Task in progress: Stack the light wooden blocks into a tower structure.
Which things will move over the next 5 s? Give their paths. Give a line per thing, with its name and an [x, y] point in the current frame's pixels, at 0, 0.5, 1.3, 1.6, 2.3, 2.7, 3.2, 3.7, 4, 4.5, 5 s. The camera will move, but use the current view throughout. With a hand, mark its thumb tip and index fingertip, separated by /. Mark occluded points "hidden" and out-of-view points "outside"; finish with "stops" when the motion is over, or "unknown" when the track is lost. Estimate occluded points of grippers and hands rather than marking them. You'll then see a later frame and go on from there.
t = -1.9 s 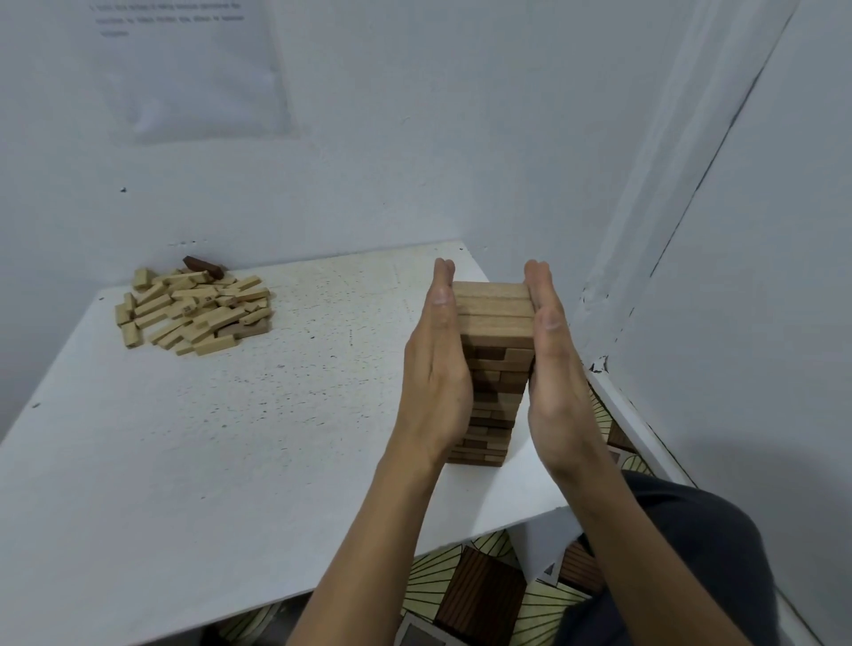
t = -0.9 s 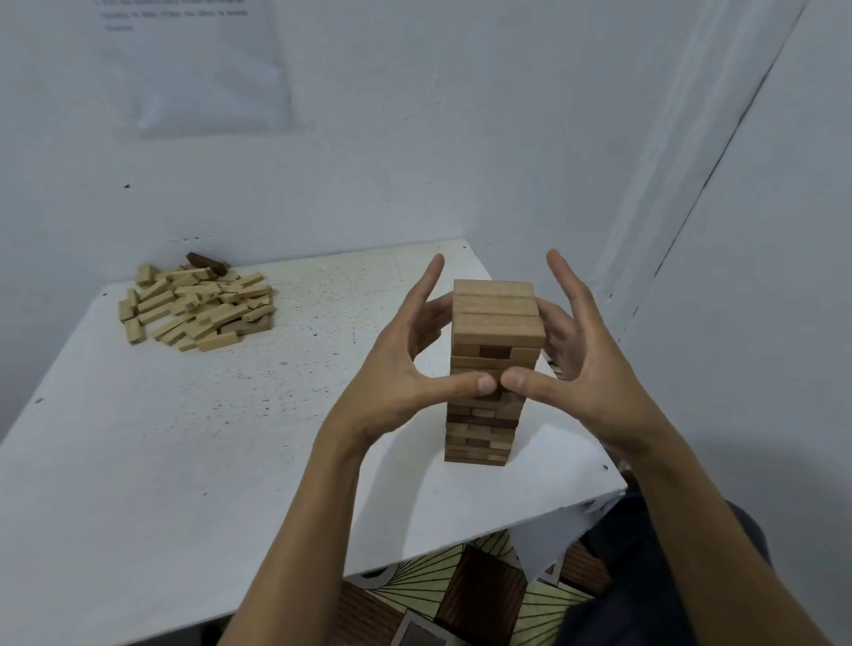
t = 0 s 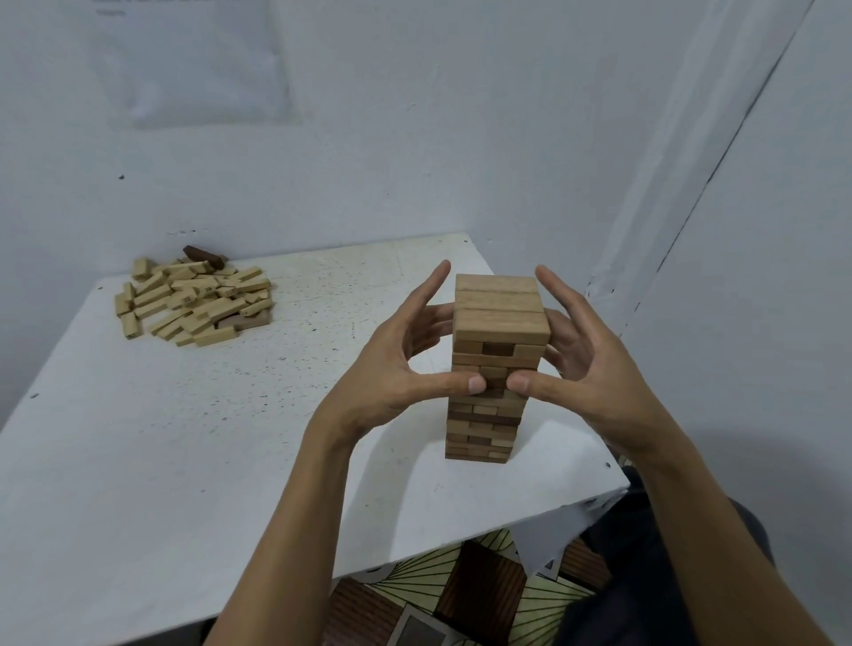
dark brown wooden block: [204, 256] [204, 256] [204, 256] [204, 256] [204, 256] [204, 256] [204, 256] [204, 256] [204, 256] [194, 253] [188, 242]
left hand: [480, 381]/[445, 267] [474, 394]/[449, 281] [468, 421]/[451, 326] [465, 442]/[454, 352] [466, 456]/[457, 373] [464, 458]/[457, 373] [396, 522]/[395, 458] [206, 397]/[207, 368] [162, 295]/[169, 286] [161, 254]/[177, 262] [172, 245]/[182, 243]
right hand: [509, 385]/[537, 272] [505, 397]/[529, 291] [496, 431]/[508, 344] [491, 451]/[504, 358] [494, 464]/[507, 374] [493, 467]/[507, 375] [472, 547]/[477, 556] [219, 365]/[221, 344] [208, 266]/[210, 263] [204, 253]/[216, 265] [203, 239]/[198, 240]

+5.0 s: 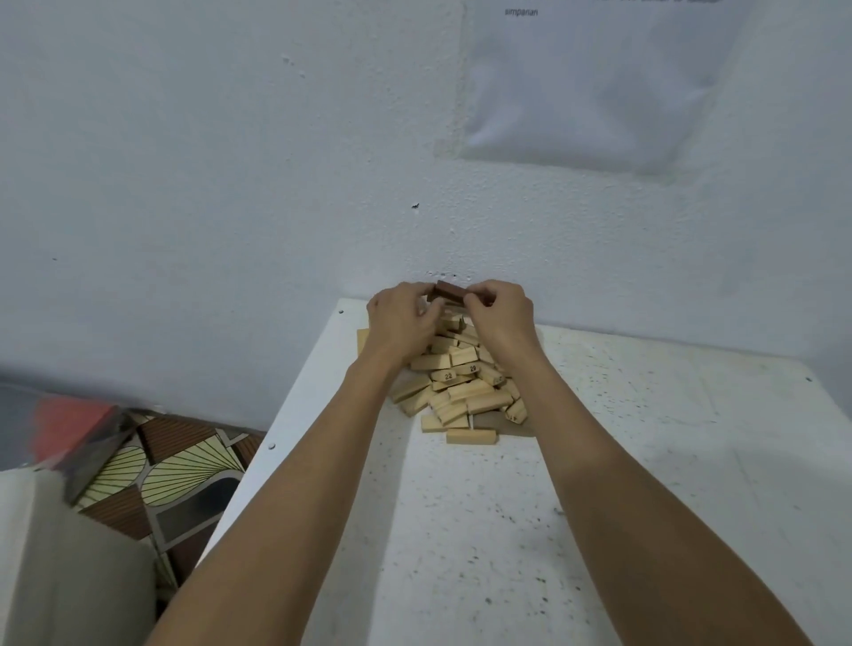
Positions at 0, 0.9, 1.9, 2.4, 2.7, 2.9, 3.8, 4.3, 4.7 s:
dark brown wooden block: [451, 292] [450, 402] [506, 632] outside outside outside outside outside outside
grayish beige wooden block: [501, 422] [501, 422] [543, 589] [542, 623] [544, 638] [541, 635] outside [506, 645] outside
left hand: [439, 296]/[443, 291] [437, 421]/[422, 415] [481, 634]/[468, 636] outside outside/[493, 637] outside/[505, 612] outside/[507, 609] outside/[549, 587] outside/[550, 618]
right hand: [472, 295]/[463, 292] [552, 435]/[547, 429] [585, 623]/[581, 617] outside outside outside outside outside outside

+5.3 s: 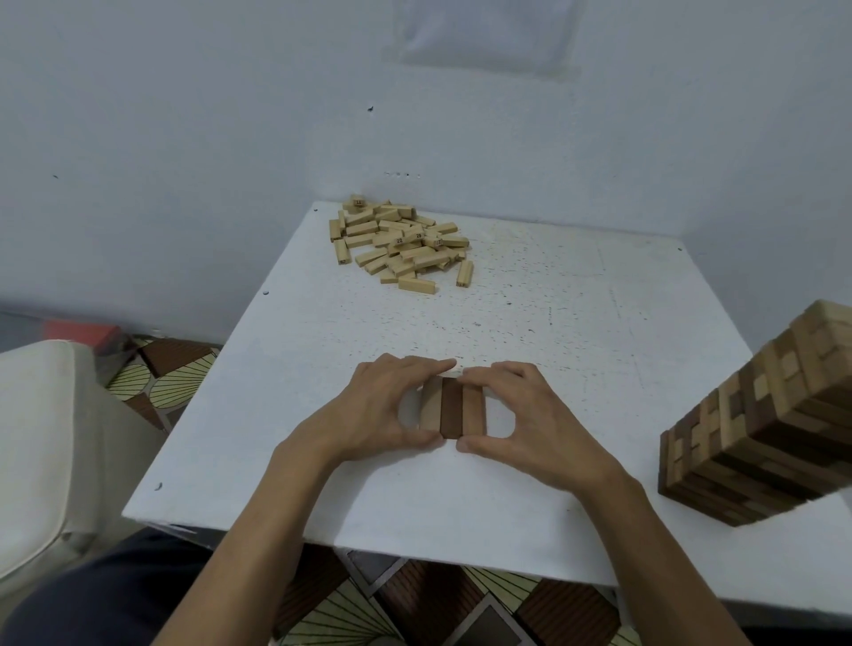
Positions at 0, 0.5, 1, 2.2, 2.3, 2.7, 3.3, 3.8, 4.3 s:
dark brown wooden block: [451, 408] [450, 408] [455, 419] outside outside outside outside outside outside
grayish beige wooden block: [431, 405] [429, 405] [429, 418] outside outside outside outside outside outside
orange-tan wooden block: [473, 409] [472, 408] [486, 423] outside outside outside outside outside outside
left hand: [449, 433]/[455, 353] [442, 433]/[450, 348] [442, 459]/[456, 335] outside outside outside outside outside outside
right hand: [458, 446]/[457, 374] [454, 444]/[455, 372] [460, 468]/[458, 371] outside outside outside outside outside outside

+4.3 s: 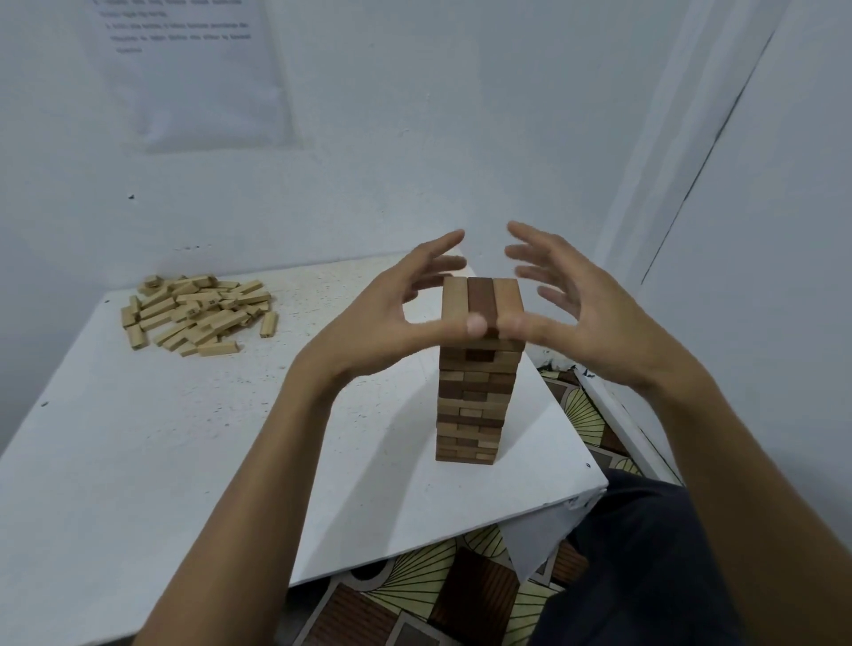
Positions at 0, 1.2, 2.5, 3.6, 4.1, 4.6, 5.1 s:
left hand: [487, 315]/[469, 232] [446, 274]/[436, 245] [489, 344]/[457, 233] [481, 355]/[455, 249] [477, 367]/[455, 258] [472, 379]/[452, 278] [467, 391]/[447, 305]
right hand: [497, 315]/[505, 225] [530, 304]/[525, 260] [494, 349]/[512, 250] [497, 361]/[512, 263] [498, 366]/[512, 271] [495, 381]/[508, 288] [491, 397]/[503, 313]

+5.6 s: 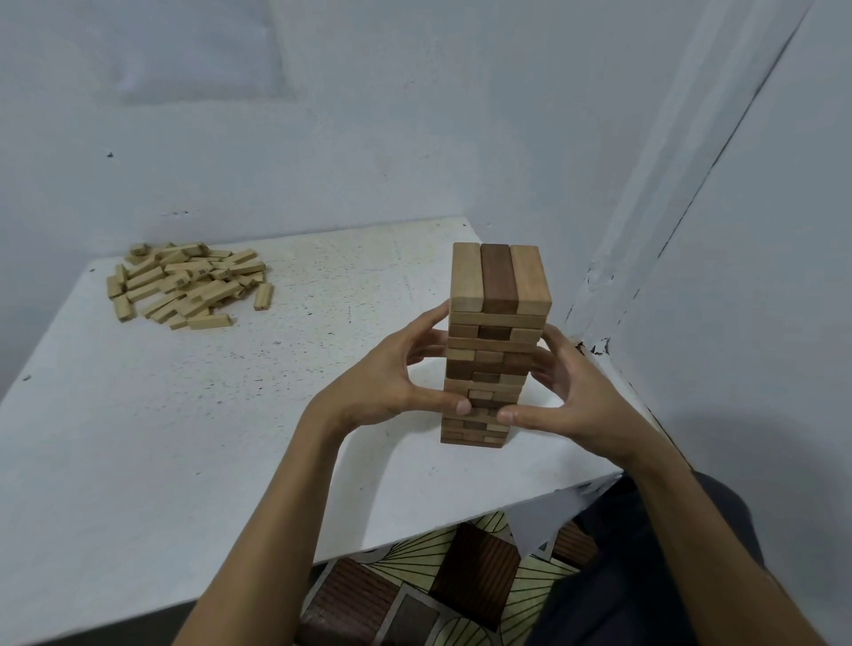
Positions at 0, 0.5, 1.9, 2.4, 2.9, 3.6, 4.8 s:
left hand: [466, 403]/[457, 314] [463, 413]/[455, 326] [463, 412]/[452, 322] [461, 437]/[457, 348] [462, 442]/[463, 355] [462, 439]/[456, 348] [457, 439]/[457, 355]
right hand: [500, 414]/[511, 320] [499, 417]/[513, 325] [500, 419]/[513, 328] [488, 440]/[501, 343] [489, 447]/[501, 351] stops

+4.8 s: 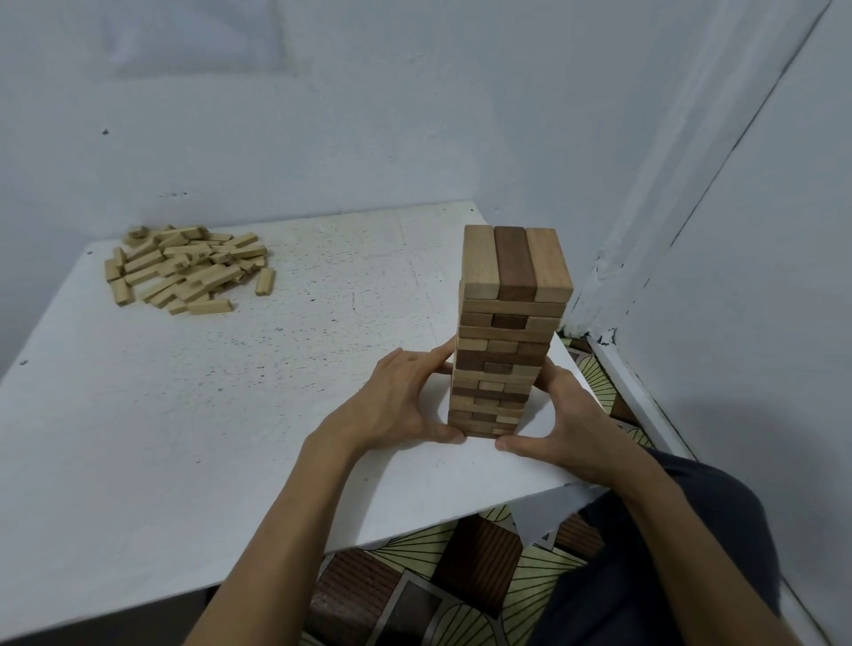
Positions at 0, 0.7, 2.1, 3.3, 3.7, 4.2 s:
small light wooden block: [265, 281] [265, 281] hidden [245, 442] [238, 443] [236, 442]
small light wooden block: hidden hidden hidden [222, 428] [236, 426] [241, 424]
small light wooden block: hidden hidden hidden [220, 459] [245, 458] [243, 455]
left hand: [465, 430]/[466, 344] [410, 494]/[399, 412] [191, 319]/[191, 314] [216, 449]/[213, 431] [219, 450]/[214, 420] [228, 459]/[232, 417]
right hand: [498, 442]/[514, 345] [480, 522]/[483, 524] [241, 291]/[243, 273] [254, 453]/[239, 438] [270, 437]/[255, 435] [251, 463]/[257, 435]

